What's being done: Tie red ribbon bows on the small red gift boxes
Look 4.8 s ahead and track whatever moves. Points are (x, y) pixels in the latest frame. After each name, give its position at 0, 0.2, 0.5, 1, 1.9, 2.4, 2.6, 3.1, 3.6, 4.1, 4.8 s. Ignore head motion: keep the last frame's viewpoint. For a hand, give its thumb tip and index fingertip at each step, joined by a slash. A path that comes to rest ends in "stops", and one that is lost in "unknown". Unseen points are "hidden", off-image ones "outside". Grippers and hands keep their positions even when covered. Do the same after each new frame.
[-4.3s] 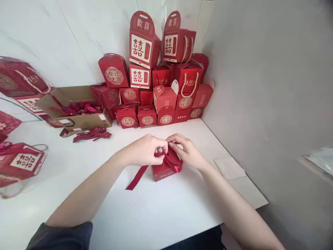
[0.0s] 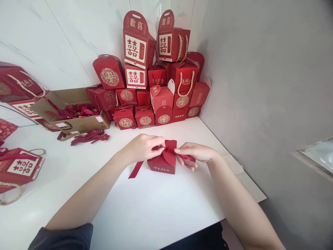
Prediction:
red satin ribbon: (168, 150) (166, 148) (167, 147) (165, 149) (164, 150) (162, 151) (162, 152) (163, 154) (161, 154) (163, 154) (161, 151)
left hand: (161, 148)/(162, 150) (161, 148)/(161, 150) (163, 151)/(160, 146) (155, 151)/(148, 154) (157, 152)/(147, 153) (158, 150)/(150, 153) (159, 150)/(151, 154) (161, 154)/(164, 146) (158, 150)/(158, 148) (159, 155)/(153, 153) (152, 153)/(143, 156)
right hand: (174, 150)/(182, 166) (176, 147)/(183, 152) (177, 146)/(181, 151) (182, 147)/(185, 151) (174, 148)/(182, 152) (168, 152)/(184, 149) (169, 154)/(183, 150) (171, 153)/(180, 152) (168, 154)/(179, 152) (172, 148)/(179, 153) (175, 150)/(185, 156)

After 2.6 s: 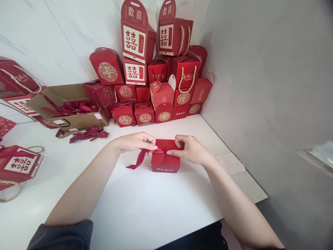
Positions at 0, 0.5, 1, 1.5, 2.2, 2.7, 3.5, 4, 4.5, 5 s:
small red gift box: (166, 157) (166, 159) (164, 160) (164, 160) (162, 156) (161, 158) (160, 160) stops
left hand: (159, 149)/(150, 152) (161, 153)/(164, 144) (158, 148)/(158, 147) (159, 153)/(153, 151) (151, 152)/(143, 155) (140, 161)/(140, 159) (155, 151)/(154, 153) (140, 156)/(140, 160) (154, 147)/(157, 152) (160, 151)/(163, 151)
right hand: (169, 152)/(184, 149) (171, 151)/(181, 151) (168, 153)/(180, 151) (172, 147)/(180, 151) (175, 148)/(185, 154) (175, 151)/(185, 153) (173, 151)/(181, 154) stops

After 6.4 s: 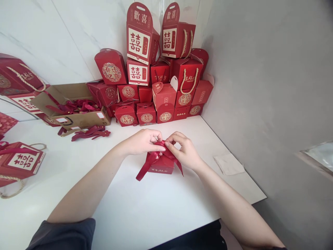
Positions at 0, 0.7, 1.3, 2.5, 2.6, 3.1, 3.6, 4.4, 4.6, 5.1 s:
left hand: (166, 149)/(161, 146) (164, 143)/(158, 145) (164, 154)/(160, 146) (156, 149)/(159, 155) (156, 149)/(158, 155) (157, 149)/(161, 152) (157, 150)/(160, 153) (155, 147)/(153, 150) (152, 148)/(149, 151) (147, 148)/(146, 149)
right hand: (168, 142)/(168, 147) (165, 146)/(166, 149) (168, 151)/(164, 153) (164, 147)/(160, 147) (164, 148)/(160, 149) (170, 144)/(164, 143) (163, 151)/(160, 149) (164, 149)/(163, 151) (168, 146)/(168, 151) (174, 146)/(175, 149)

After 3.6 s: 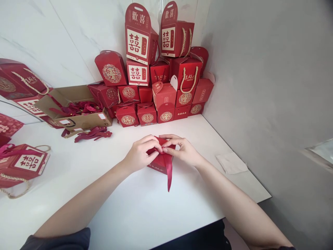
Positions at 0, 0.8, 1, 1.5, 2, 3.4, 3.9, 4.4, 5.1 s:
small red gift box: (160, 158) (159, 158) (159, 157) (162, 154) (162, 155) (160, 155) (161, 155) (162, 154) (163, 150)
red satin ribbon: (164, 150) (161, 149) (161, 149) (162, 148) (162, 149) (161, 150) (162, 149) (164, 147) (162, 143)
left hand: (158, 149)/(161, 152) (155, 147)/(153, 149) (152, 148)/(150, 150) (148, 148)/(147, 149) (143, 148)/(155, 153) (153, 149)/(151, 154) (155, 146)/(147, 152) (154, 145)/(147, 152) (157, 141)/(146, 150)
right hand: (164, 150)/(161, 149) (164, 148)/(164, 151) (168, 145)/(169, 150) (174, 145)/(176, 149) (168, 147)/(169, 147) (169, 145)/(171, 153) (171, 142)/(175, 151) (173, 140)/(179, 149) (171, 141)/(168, 143)

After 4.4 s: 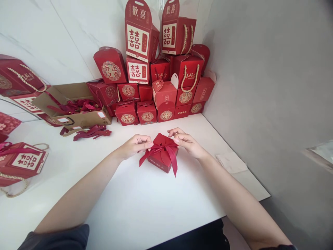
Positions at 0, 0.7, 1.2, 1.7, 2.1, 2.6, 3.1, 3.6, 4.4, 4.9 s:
left hand: (154, 144)/(147, 151) (157, 140)/(146, 149) (158, 140)/(145, 148) (158, 139)/(147, 148) (158, 139)/(147, 148) (163, 154)/(154, 150) (164, 155)/(153, 150) (158, 141)/(150, 149) (158, 139)/(152, 147) (157, 138)/(150, 147)
right hand: (174, 139)/(179, 149) (171, 140)/(168, 142) (172, 139)/(181, 149) (174, 140)/(181, 150) (179, 149)/(186, 153) (188, 147)/(185, 145) (174, 145)/(177, 150) (176, 139)/(175, 147) (177, 133)/(174, 138) (177, 132)/(170, 135)

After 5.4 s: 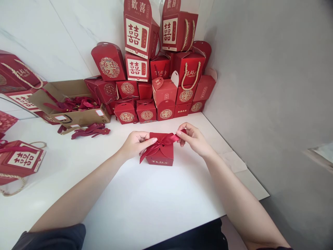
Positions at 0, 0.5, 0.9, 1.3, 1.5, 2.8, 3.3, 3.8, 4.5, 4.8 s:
left hand: (157, 140)/(144, 147) (155, 136)/(141, 144) (154, 135)/(146, 145) (155, 135)/(146, 145) (155, 135)/(145, 145) (159, 141)/(147, 144) (160, 145)/(159, 144) (150, 143)/(155, 141) (156, 149)/(143, 149) (154, 161)/(139, 165)
right hand: (178, 131)/(180, 134) (178, 137)/(182, 133) (186, 130)/(186, 130) (157, 161)/(148, 158) (160, 156)/(154, 154) (174, 143)/(173, 145) (171, 137)/(176, 138) (172, 142)/(173, 141) (170, 142)/(169, 138) (169, 143)/(168, 139)

